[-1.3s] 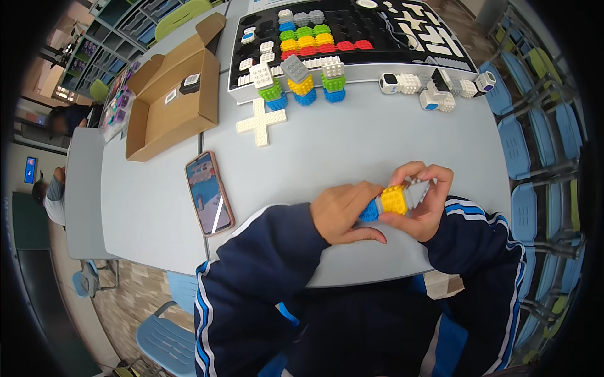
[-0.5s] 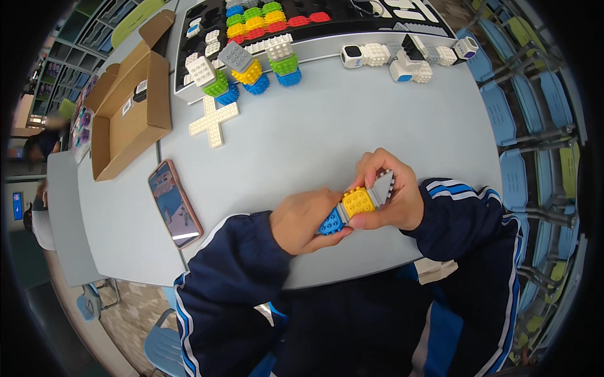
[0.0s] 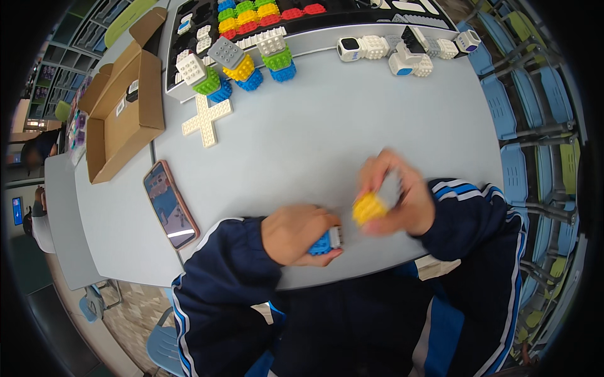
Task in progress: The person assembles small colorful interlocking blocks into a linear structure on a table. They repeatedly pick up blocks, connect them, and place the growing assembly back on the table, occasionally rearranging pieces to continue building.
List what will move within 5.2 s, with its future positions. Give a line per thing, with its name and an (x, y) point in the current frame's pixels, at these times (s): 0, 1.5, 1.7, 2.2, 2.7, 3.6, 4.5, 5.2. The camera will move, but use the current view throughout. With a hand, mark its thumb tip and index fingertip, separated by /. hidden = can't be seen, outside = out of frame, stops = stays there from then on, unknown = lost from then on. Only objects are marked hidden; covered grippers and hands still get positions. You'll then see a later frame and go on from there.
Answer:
blue studded block: (321, 243) (328, 247) (329, 247) (331, 246) (334, 247) (299, 176) stops
yellow studded block: (369, 208) (369, 132) (369, 132) (369, 132) (369, 132) (369, 132) (331, 243) (327, 238)
gray wedge block: (390, 188) (391, 150) (391, 150) (391, 150) (391, 150) hidden (361, 242) (351, 244)
gray square connector plate: (335, 237) (345, 239) (345, 239) (347, 240) (350, 241) (356, 207) stops
gray square connector plate: hidden (380, 144) (380, 144) (380, 144) (380, 144) hidden (348, 242) (344, 240)
left hand: (334, 249)/(339, 218) (342, 262)/(336, 231) (341, 265)/(338, 229) (340, 263)/(337, 229) (342, 264)/(341, 232) (310, 187)/(301, 154) (346, 269)/(335, 221) (352, 255)/(328, 218)
right hand: (369, 218)/(381, 177) (342, 254)/(340, 234) (343, 255)/(342, 234) (343, 253)/(347, 235) (351, 247)/(350, 234) (374, 169)/(388, 149) (346, 253)/(353, 235) (343, 254)/(357, 245)

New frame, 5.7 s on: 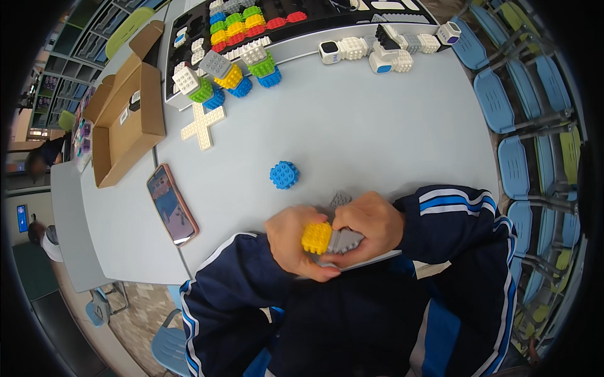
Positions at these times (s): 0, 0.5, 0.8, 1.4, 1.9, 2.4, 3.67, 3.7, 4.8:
yellow studded block: (317, 238) (323, 244) (324, 243) (303, 222) (312, 191) (300, 194) stops
gray wedge block: (348, 240) (353, 242) (348, 246) (371, 194) (325, 169) (329, 209) (329, 186) (329, 184) (290, 167)
gray square connector plate: (334, 240) (342, 242) (338, 245) (362, 194) (336, 179) (339, 210) (343, 184) (343, 181) (318, 154)
white wedge block: (253, 53) (253, 53) (253, 53) (253, 53) (253, 53) (253, 53) (253, 53) (253, 53) (256, 41)
left hand: (341, 268)/(319, 220) (341, 283)/(329, 226) (316, 234)/(329, 232) (318, 226)/(305, 203) (316, 204)/(314, 169) (331, 220)/(321, 196) (324, 181)/(320, 167) (325, 174)/(319, 161) (244, 131)/(222, 122)
right hand: (328, 256)/(346, 233) (332, 270)/(339, 245) (330, 271)/(337, 251) (345, 217)/(348, 190) (343, 193)/(332, 171) (339, 227)/(340, 204) (321, 203)/(355, 189) (321, 197)/(355, 185) (249, 54)/(251, 33)

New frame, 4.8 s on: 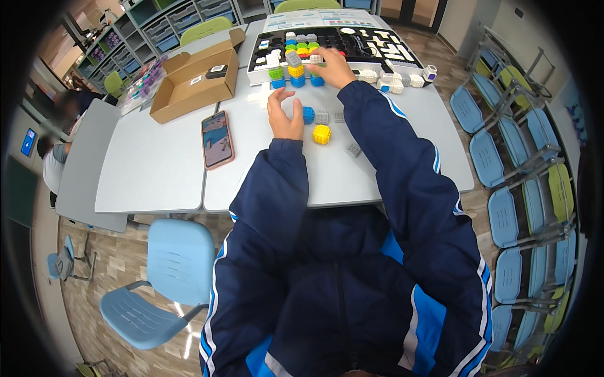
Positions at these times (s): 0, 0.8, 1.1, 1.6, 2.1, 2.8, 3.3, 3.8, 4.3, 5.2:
white wedge block: (316, 58) (365, 133) (358, 139) (359, 138) (360, 136) (361, 124) (396, 106) stops
green studded block: hidden (342, 141) (341, 142) (341, 141) (340, 139) (335, 129) (343, 135) (338, 139) (328, 127) (339, 133)
blue studded block: (317, 81) hidden hidden (330, 148) (328, 148) (326, 140) hidden hidden hidden (329, 136)
gray square connector plate: hidden hidden (352, 139) (353, 138) (351, 136) (348, 126) (352, 128) (357, 129) (348, 133) (348, 133)
left hand: (297, 100)/(287, 90) (351, 146)/(346, 125) (350, 146)/(347, 127) (351, 145)/(345, 128) (348, 142)/(342, 126) (348, 136)/(339, 116) (338, 126)/(340, 124) (329, 127)/(334, 128) (312, 117)/(320, 110) (321, 122)/(332, 105)
right hand: (311, 64)/(315, 53) (350, 126)/(354, 131) (352, 123)/(354, 133) (354, 123)/(357, 133) (361, 117)/(356, 127) (348, 124)/(361, 120) (349, 120)/(343, 139) (359, 116)/(353, 137) (341, 131)/(352, 121) (344, 120)/(335, 131)

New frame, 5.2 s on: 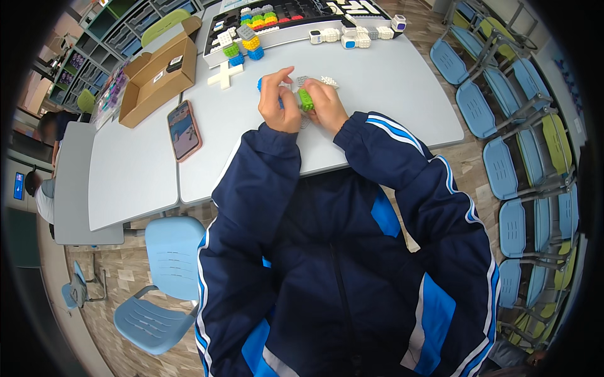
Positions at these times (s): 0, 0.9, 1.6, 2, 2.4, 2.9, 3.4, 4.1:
green studded block: (306, 98) (302, 94) (332, 86) (329, 87) (319, 93) (316, 91) (312, 90) (319, 75)
blue studded block: (283, 102) (291, 95) (260, 94) (271, 97) (258, 98) stops
gray square connector plate: (297, 99) (297, 95) (325, 87) (322, 87) hidden hidden hidden hidden
left hand: (281, 89)/(289, 70) (273, 82)/(290, 89) (244, 85)/(259, 89) (260, 87)/(263, 93) (253, 82)/(252, 81) (300, 85)/(298, 95) (290, 89)/(297, 93) (278, 97)/(272, 85)
right hand: (308, 83)/(300, 96) (303, 78)/(298, 92) (335, 72)/(324, 84) (329, 70)/(318, 82) (317, 74)/(314, 86) (307, 72)/(303, 88) (320, 70)/(307, 86) (310, 81)/(317, 68)

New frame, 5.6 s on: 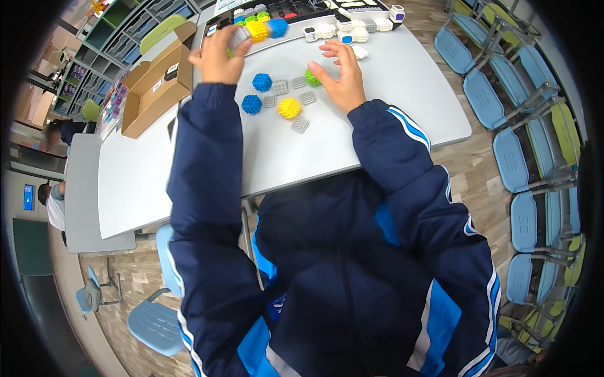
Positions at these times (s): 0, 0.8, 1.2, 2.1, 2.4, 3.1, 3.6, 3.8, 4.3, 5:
gray wedge block: (239, 38) (277, 67) (319, 101) (322, 97) (323, 98) (324, 97) (324, 96) (325, 96) (334, 68) hidden
yellow studded block: (258, 31) (284, 87) (311, 111) (309, 111) (310, 112) (310, 112) (310, 112) (309, 111) (307, 108) (305, 104)
blue studded block: (277, 27) (292, 108) (296, 114) (303, 124) (303, 125) (303, 125) (303, 125) (301, 123) (299, 122) (295, 116)
gray square connector plate: (246, 35) (282, 77) (294, 84) (318, 101) (318, 101) (319, 101) (319, 102) (319, 100) (316, 98) hidden
left hand: (248, 45)/(238, 31) (282, 80)/(286, 69) (328, 110)/(314, 94) (328, 110)/(315, 99) (325, 109)/(316, 97) (328, 112)/(316, 100) (328, 111)/(317, 99) (327, 110)/(318, 100) (326, 108)/(311, 91) (321, 103)/(300, 86)
right hand: (311, 68)/(320, 49) (304, 95)/(307, 83) (311, 86)/(318, 92) (312, 80)/(309, 94) (313, 80)/(311, 95) (313, 79)/(316, 98) (313, 78)/(322, 97) (314, 76)/(316, 93) (319, 66)/(330, 75) (303, 92)/(310, 93)

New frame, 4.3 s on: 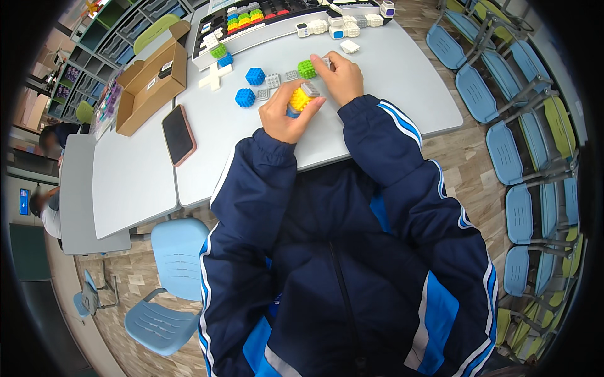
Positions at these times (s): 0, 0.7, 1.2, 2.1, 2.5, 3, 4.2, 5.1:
gray wedge block: (327, 62) hidden hidden (313, 78) (313, 78) hidden hidden hidden
yellow studded block: (300, 99) (298, 96) (303, 98) (298, 95) (296, 92) (312, 84) (314, 92) (315, 94)
blue studded block: (293, 112) (289, 107) (289, 109) (286, 111) (293, 113) (296, 96) (296, 103) (296, 104)
left hand: (318, 100)/(305, 83) (314, 95)/(293, 78) (312, 94)/(296, 85) (306, 95)/(290, 84) (279, 88)/(279, 74) (294, 88)/(290, 81) (309, 93)/(306, 95) (307, 94)/(306, 95)
right hand: (312, 60)/(323, 69) (297, 84)/(304, 85) (302, 74)/(303, 90) (318, 57)/(330, 71) (312, 64)/(324, 56) (304, 74)/(308, 80) (310, 73)/(305, 90) (314, 69)/(309, 89)

